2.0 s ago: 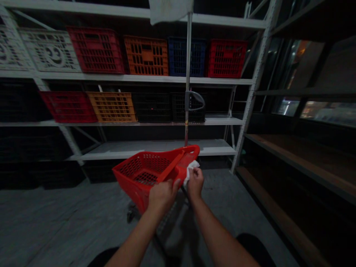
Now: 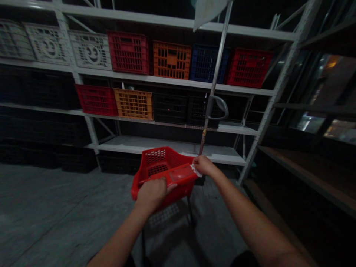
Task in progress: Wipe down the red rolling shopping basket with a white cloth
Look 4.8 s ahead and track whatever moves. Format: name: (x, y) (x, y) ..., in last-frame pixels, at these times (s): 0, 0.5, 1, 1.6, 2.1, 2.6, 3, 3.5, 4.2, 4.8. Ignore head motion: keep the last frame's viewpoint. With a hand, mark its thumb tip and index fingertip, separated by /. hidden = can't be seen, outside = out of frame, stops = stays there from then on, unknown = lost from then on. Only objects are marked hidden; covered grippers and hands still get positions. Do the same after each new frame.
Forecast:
red rolling shopping basket: (164, 178) (169, 178) (171, 179) (170, 178) (171, 177) (172, 178) (170, 179) (170, 178) (163, 180) (169, 181)
white cloth: (195, 168) (183, 173) (191, 177) (192, 164) (208, 169) (206, 171) (205, 172) (201, 179) (171, 181) hidden
left hand: (171, 184)/(162, 186) (171, 179)/(161, 182) (167, 175)/(158, 179) (165, 173)/(155, 178) (159, 174)/(151, 179) (156, 173)/(151, 177) (152, 173)/(148, 176) (158, 172)/(157, 168) (158, 175)/(159, 170) (157, 174)/(161, 168)
right hand: (195, 167)/(193, 168) (184, 184)/(179, 181) (190, 184)/(186, 183) (192, 166)/(191, 167) (213, 168)/(210, 169) (206, 168)/(204, 168) (206, 171)/(205, 173) (201, 175)/(200, 178) (178, 179)/(176, 182) (186, 176)/(187, 180)

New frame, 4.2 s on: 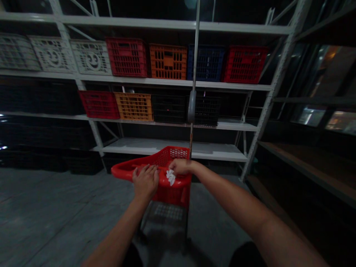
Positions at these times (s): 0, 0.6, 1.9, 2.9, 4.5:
red rolling shopping basket: (164, 177) (170, 177) (183, 172) (186, 175) (179, 193)
white cloth: (171, 177) hidden (184, 184) (180, 179) (153, 172)
left hand: (158, 172)/(160, 167) (158, 171)/(161, 166) (176, 179)/(173, 185) (164, 181)/(160, 185) (139, 190)/(134, 198)
right hand: (178, 175)/(176, 178) (186, 172)/(186, 176) (185, 186)/(184, 184) (184, 186)/(177, 179) (152, 178)/(149, 179)

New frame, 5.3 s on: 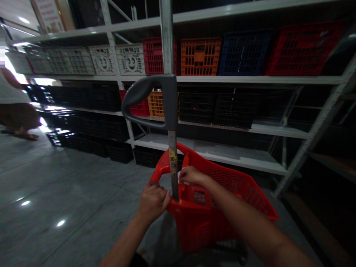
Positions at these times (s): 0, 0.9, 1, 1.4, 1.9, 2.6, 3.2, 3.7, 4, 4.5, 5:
red rolling shopping basket: (212, 206) (216, 206) (216, 205) (214, 203) (223, 222) (238, 229) (240, 230) (240, 230) (226, 226) (223, 220) (228, 221)
white cloth: (180, 177) (186, 156) (186, 156) (189, 158) (184, 167) (189, 198) (200, 198) (199, 196) (260, 214) (267, 218) (190, 192)
left hand: (169, 192)/(165, 199) (169, 198)/(166, 206) (168, 198)/(166, 206) (168, 199)/(166, 208) (168, 199)/(166, 207) (172, 188)/(168, 193) (170, 184)/(165, 187) (171, 183)/(164, 185) (163, 179)/(158, 179) (162, 175)/(158, 176) (164, 176)/(160, 180)
right hand: (179, 180)/(179, 181) (185, 157)/(185, 158) (185, 158)/(186, 159) (187, 160)/(188, 161) (185, 168)/(184, 169) (194, 204)/(186, 200) (204, 203)/(197, 197) (201, 201)/(195, 195) (261, 217)/(252, 210) (264, 219)/(256, 211) (192, 195)/(188, 196)

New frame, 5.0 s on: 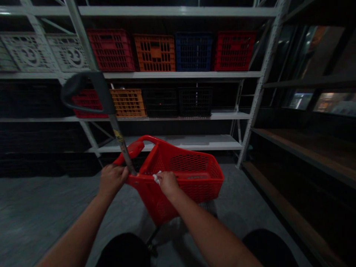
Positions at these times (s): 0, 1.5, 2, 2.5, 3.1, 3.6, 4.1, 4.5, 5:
white cloth: (157, 177) hidden hidden hidden (179, 208) (170, 207) (146, 177) (143, 176) (150, 172)
right hand: (159, 179)/(155, 181) (190, 168)/(193, 171) (178, 150)/(180, 152) (179, 158)/(180, 158) (190, 194)/(189, 195) (173, 218)/(168, 206) (154, 179)/(147, 180) (149, 177)/(143, 177) (154, 174)/(150, 174)

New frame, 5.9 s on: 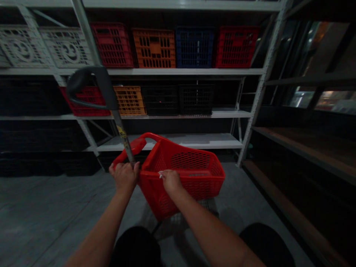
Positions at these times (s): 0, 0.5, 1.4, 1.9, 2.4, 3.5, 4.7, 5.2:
red rolling shopping basket: (176, 177) (173, 176) (171, 172) (170, 174) (168, 176) (182, 173) stops
white cloth: (161, 175) (219, 176) (213, 181) (208, 186) (206, 192) (217, 185) (205, 194) (204, 198)
left hand: (139, 165)/(134, 169) (135, 161)/(129, 161) (192, 178)/(187, 182) (199, 180)/(194, 186) (195, 186)/(191, 192) (196, 190)/(192, 196) (193, 196)/(192, 204) (187, 201)/(185, 207)
right hand: (165, 176)/(160, 176) (221, 180)/(216, 178) (217, 185)/(212, 183) (212, 187)/(208, 187) (209, 191)/(206, 191) (219, 188)/(214, 186) (212, 197)/(208, 198) (211, 200)/(207, 201)

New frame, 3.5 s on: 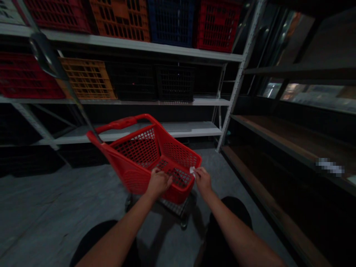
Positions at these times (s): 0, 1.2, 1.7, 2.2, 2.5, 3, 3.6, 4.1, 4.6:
white cloth: (193, 171) (182, 179) (180, 184) (196, 165) (189, 176) (181, 163) (179, 165) (179, 165) (176, 182)
left hand: (172, 177)/(169, 183) (169, 183)/(168, 190) (163, 188)/(161, 194) (154, 189)/(151, 195) (169, 181)/(164, 185) (178, 185)/(171, 193) (172, 191)/(166, 197) (166, 196)/(159, 201) (160, 193)/(154, 201)
right hand: (195, 173)/(191, 172) (188, 181)/(184, 183) (187, 185)/(182, 186) (198, 165)/(196, 164) (190, 176)/(190, 175) (184, 164)/(184, 163) (182, 165)/(182, 165) (182, 165)/(182, 165) (178, 180)/(180, 182)

